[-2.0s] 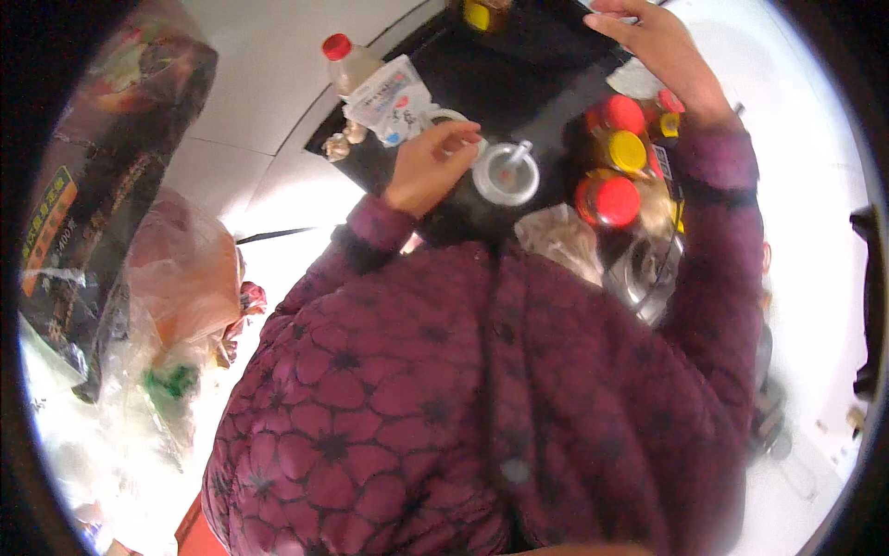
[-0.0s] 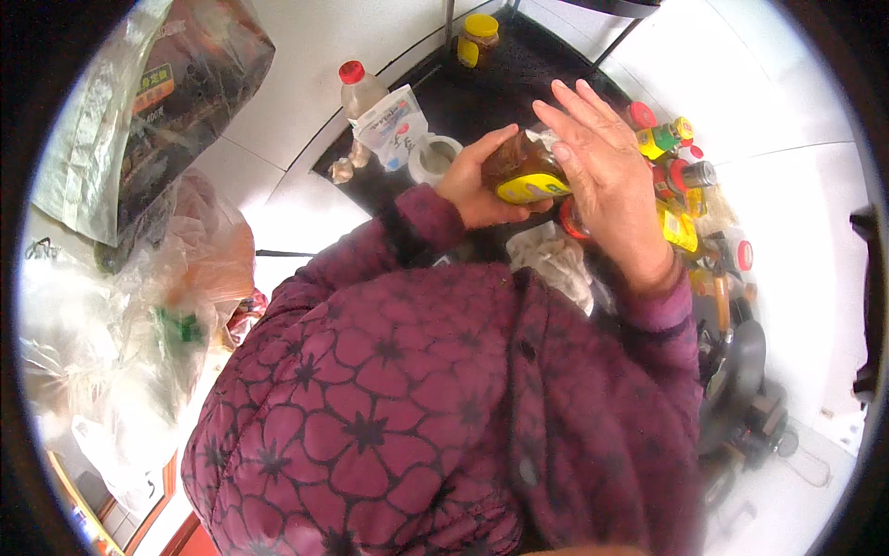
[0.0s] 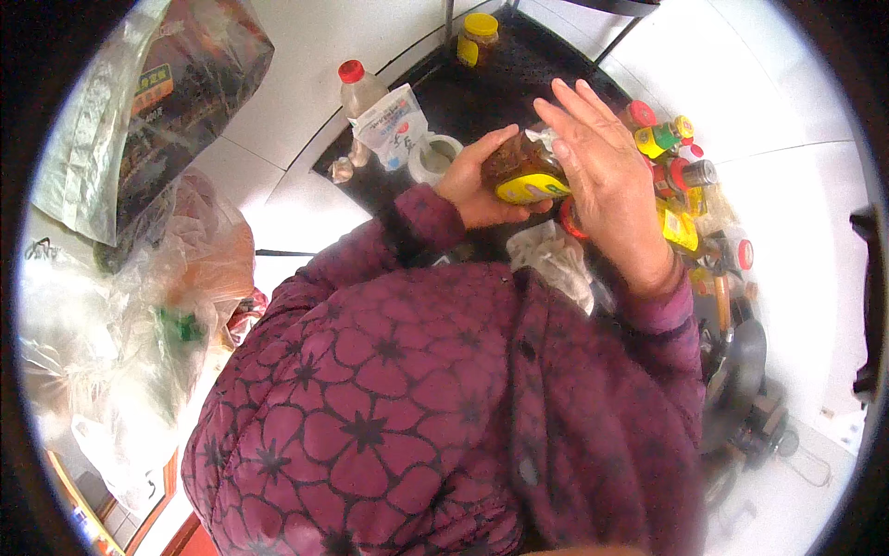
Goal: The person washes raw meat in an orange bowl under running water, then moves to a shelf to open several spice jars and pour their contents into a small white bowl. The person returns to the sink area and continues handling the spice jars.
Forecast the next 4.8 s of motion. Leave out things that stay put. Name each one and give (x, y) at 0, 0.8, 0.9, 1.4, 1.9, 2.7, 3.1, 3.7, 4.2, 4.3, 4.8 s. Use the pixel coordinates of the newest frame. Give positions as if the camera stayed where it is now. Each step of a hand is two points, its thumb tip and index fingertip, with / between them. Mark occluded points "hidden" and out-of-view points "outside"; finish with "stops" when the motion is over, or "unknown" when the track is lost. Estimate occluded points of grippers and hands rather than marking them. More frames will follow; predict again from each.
yellow-lidded sauce jar: (528, 170) (533, 155) (537, 161) (530, 155) (540, 171) (574, 121) (550, 147) (575, 241) (518, 151) (514, 148) (530, 61)
crumpled white tissue: (542, 138) (580, 130) (581, 144) (554, 141) (568, 133) (471, 134) (590, 169) (575, 196) (587, 153) (583, 143) hidden
left hand: (506, 126)/(545, 146) (487, 124)/(525, 136) (490, 125)/(526, 137) (500, 133)/(512, 130) (491, 132)/(522, 141) (497, 123)/(535, 118) (512, 143)/(551, 135) (533, 242)/(559, 206) (503, 155)/(519, 142) (482, 129)/(524, 138) (433, 117)/(483, 117)
right hand: (558, 141)/(539, 108) (596, 148)/(582, 116) (591, 162)/(580, 127) (572, 166)/(562, 122) (577, 134)/(552, 118) (491, 151)/(473, 119) (594, 159)/(604, 123) (556, 178)/(527, 188) (542, 182)/(529, 107) (530, 164)/(524, 99) (536, 50)/(555, 36)

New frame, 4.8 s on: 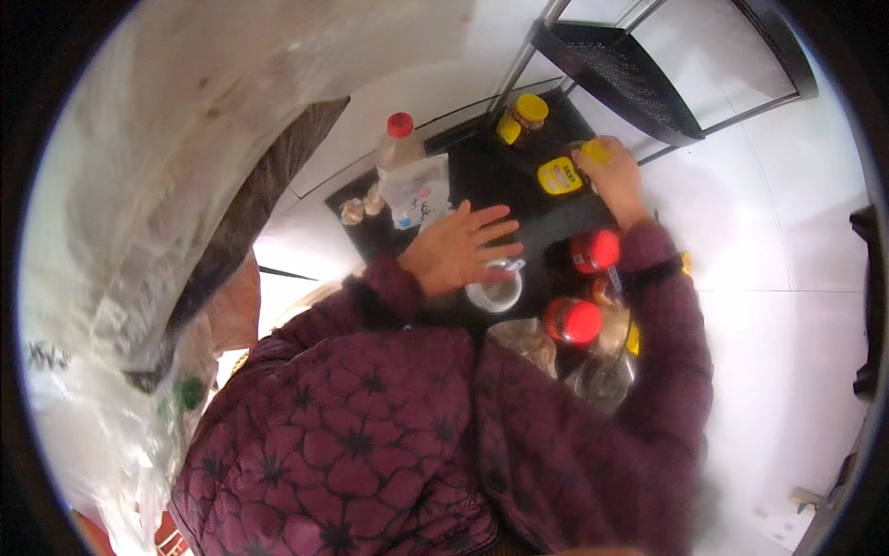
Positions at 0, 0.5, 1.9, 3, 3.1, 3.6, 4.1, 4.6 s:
yellow-lidded sauce jar: (569, 170) (557, 105) (554, 117) stops
red-lidded chili sauce jar: (589, 252) (589, 252) (589, 252) (567, 246) (557, 246) (534, 259) (547, 257) (555, 259)
crumpled white tissue: hidden hidden hidden (615, 264) (609, 269) (601, 251) (594, 236) (586, 219)
left hand: (463, 201)/(507, 212) (417, 210)/(453, 215) (518, 250)/(536, 261) (524, 204)/(561, 223) (519, 200)/(564, 229) (525, 215)/(559, 249) (523, 219)/(560, 261) (538, 222)/(571, 269)
right hand: (576, 153)/(596, 142) (555, 103)/(566, 97) (613, 264)/(632, 237) (569, 274)/(599, 217) (555, 275)/(596, 217) (553, 274)/(551, 234) (606, 241)/(600, 222) (601, 224)/(581, 210)

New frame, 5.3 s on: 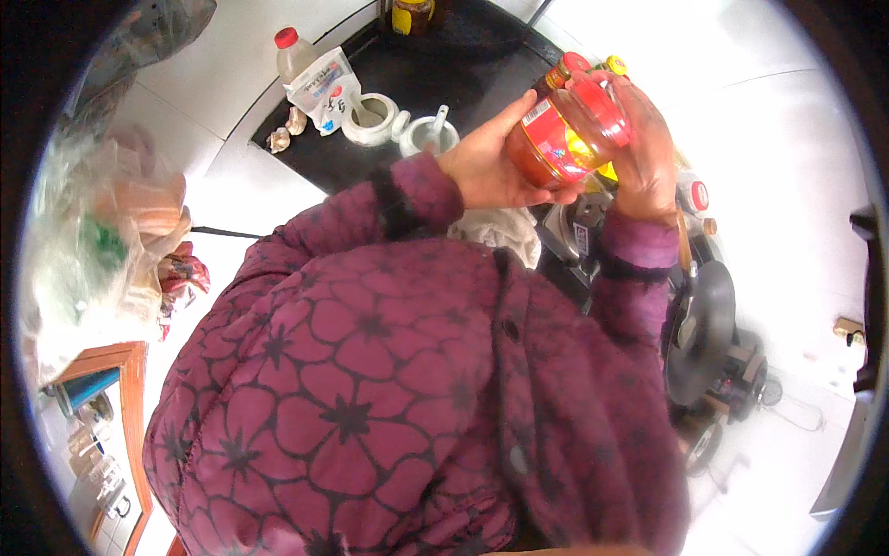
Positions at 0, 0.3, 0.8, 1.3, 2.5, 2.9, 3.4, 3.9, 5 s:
red-lidded chili sauce jar: (567, 135) (562, 149) (523, 157) (551, 223) (494, 203) (425, 101) (417, 84) (468, 20) (449, 18)
left hand: (519, 90)/(585, 152) (521, 105)/(586, 165) (474, 120)/(531, 130) (551, 252)/(553, 134) (512, 226)/(503, 130) (475, 157)/(458, 88) (440, 140)/(411, 74) (427, 113)/(394, 66) (387, 133)/(370, 100)
right hand: (631, 88)/(603, 69) (648, 110)/(616, 83) (596, 158)/(574, 132) (660, 218)/(634, 160) (538, 127)/(513, 105) (477, 127)/(490, 55) (443, 113)/(439, 57) (475, 33)/(492, 6) (465, 19)/(477, 2)

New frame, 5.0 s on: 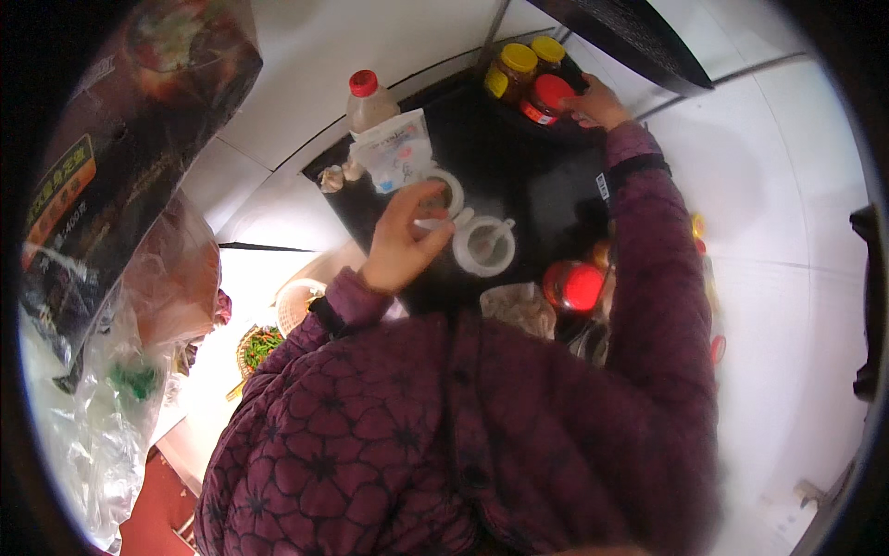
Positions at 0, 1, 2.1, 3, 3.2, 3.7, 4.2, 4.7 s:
red-lidded chili sauce jar: (574, 286) (566, 278) (531, 326) (527, 309) (535, 330) (540, 313) (551, 287) (576, 339)
crumpled white tissue: hidden hidden hidden hidden (593, 313) (582, 315) (573, 317) hidden
left hand: (445, 229)/(438, 185) (490, 273)/(502, 246) (527, 262)/(561, 300) (511, 246)/(545, 279) (506, 251)/(548, 289) (500, 244)/(554, 293) (479, 225)/(564, 245) (549, 374)/(590, 299)
right hand: (561, 99)/(578, 81) (571, 287)/(587, 251) (555, 327)/(556, 293) (563, 301)/(559, 259) (620, 295)/(586, 260) (566, 300)/(550, 243) (615, 309)/(605, 266) (652, 301)/(643, 256)

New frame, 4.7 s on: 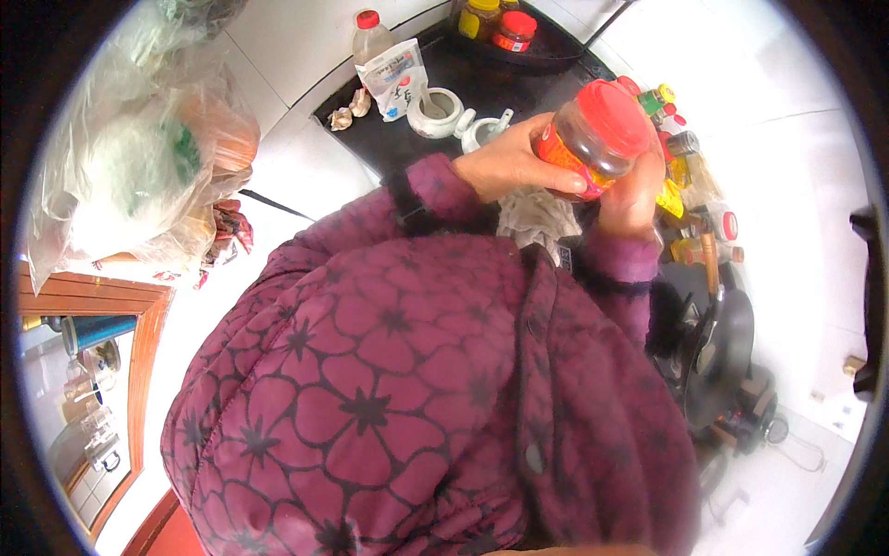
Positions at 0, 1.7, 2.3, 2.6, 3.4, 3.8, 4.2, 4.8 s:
red-lidded chili sauce jar: (592, 140) (545, 103) (569, 88) (552, 94) (586, 94) (555, 94) (559, 99) (528, 62)
crumpled white tissue: hidden hidden hidden hidden hidden (621, 97) (597, 135) (572, 173)
left hand: (580, 187)/(593, 129) (558, 128)/(555, 75) (582, 138)/(577, 72) (580, 138)/(577, 73) (571, 140)/(567, 70) (572, 139)/(561, 65) (569, 138)/(563, 73) (553, 102)/(522, 32)
right hand: (643, 112)/(622, 87) (602, 108)/(587, 83) (615, 135)/(621, 110) (596, 122)/(611, 92) (637, 117)/(626, 94) (639, 108)/(623, 80) (580, 142)/(571, 99) (580, 137)/(572, 110)

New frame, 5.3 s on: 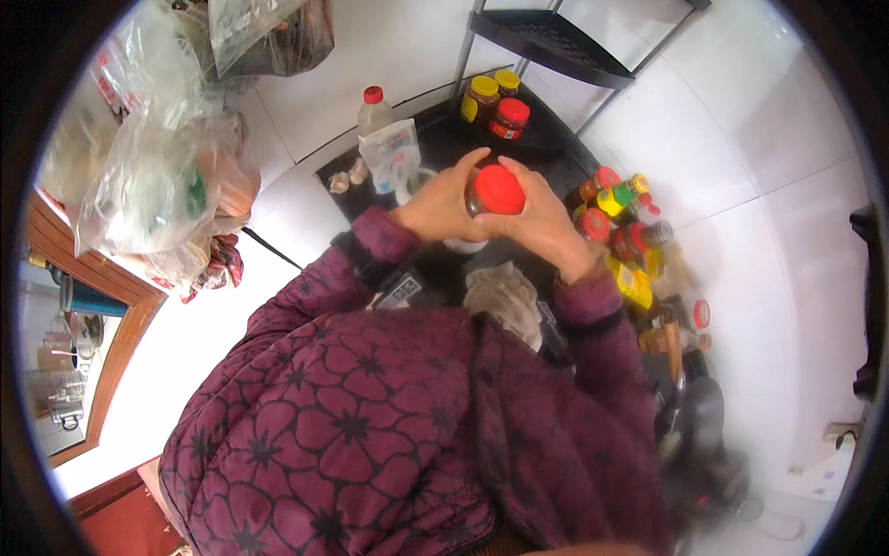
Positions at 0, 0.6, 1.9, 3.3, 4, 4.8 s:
red-lidded chili sauce jar: (508, 120) (508, 120) (508, 120) (514, 115) (526, 91) (523, 85)
red-lidded chili sauce jar: (495, 193) (516, 140) (554, 129) (546, 122) stops
left hand: (494, 232)/(485, 150) (489, 179)/(466, 110) (439, 202)/(436, 165) (432, 204)/(432, 175) stops
right hand: (481, 218)/(507, 160) (521, 142)/(538, 133) (552, 126)/(568, 126) (518, 123)/(534, 110) (524, 80)/(533, 71) (525, 108)/(526, 103)

